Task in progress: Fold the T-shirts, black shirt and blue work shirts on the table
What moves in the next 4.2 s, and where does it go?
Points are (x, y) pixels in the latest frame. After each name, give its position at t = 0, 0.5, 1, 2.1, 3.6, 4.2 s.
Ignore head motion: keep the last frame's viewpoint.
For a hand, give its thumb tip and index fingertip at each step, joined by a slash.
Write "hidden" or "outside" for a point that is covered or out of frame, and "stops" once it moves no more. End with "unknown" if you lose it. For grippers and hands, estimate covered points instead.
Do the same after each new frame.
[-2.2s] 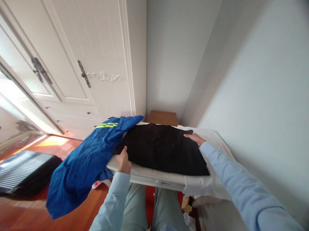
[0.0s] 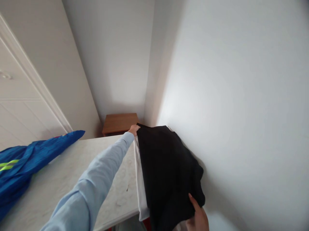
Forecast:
black shirt: (169, 173) (167, 169) (170, 174) (161, 175) stops
blue work shirt with reflective stripe: (22, 167) (22, 167) (22, 167) (22, 167) (22, 167) outside

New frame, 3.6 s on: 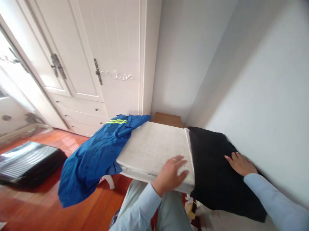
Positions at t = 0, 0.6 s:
blue work shirt with reflective stripe: (97, 154) (102, 149)
left hand: (185, 171)/(185, 161) (110, 138)/(109, 141)
right hand: (225, 156)/(228, 153) (191, 156)/(191, 150)

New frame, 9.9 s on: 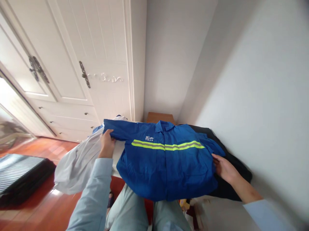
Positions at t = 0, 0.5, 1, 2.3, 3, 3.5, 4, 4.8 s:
left hand: (113, 129)/(111, 128) (105, 123)/(104, 120) (126, 124)/(127, 120) (146, 136)/(141, 131) stops
right hand: (210, 156)/(210, 156) (214, 140)/(217, 140) (224, 140)/(228, 139) (191, 136)/(193, 131) (175, 134)/(177, 129) (174, 138)/(175, 132) (207, 142)/(209, 138) (211, 191)/(211, 189)

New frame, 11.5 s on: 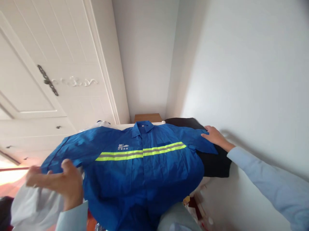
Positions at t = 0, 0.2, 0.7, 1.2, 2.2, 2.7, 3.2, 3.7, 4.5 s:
left hand: (71, 159)/(47, 157) (128, 143)/(126, 136) (139, 139)/(135, 134) (140, 140)/(136, 135) (139, 139)/(135, 134) (139, 137)/(135, 132) (136, 135)/(135, 133) (135, 137)/(134, 140) (111, 159)/(112, 154)
right hand: (201, 134)/(202, 128) (172, 129)/(170, 125) (153, 133)/(147, 129) (150, 129)/(150, 126) (146, 132)/(149, 126) (146, 130)/(148, 125) (140, 157)/(139, 146) (159, 160)/(160, 148) (175, 158)/(174, 150)

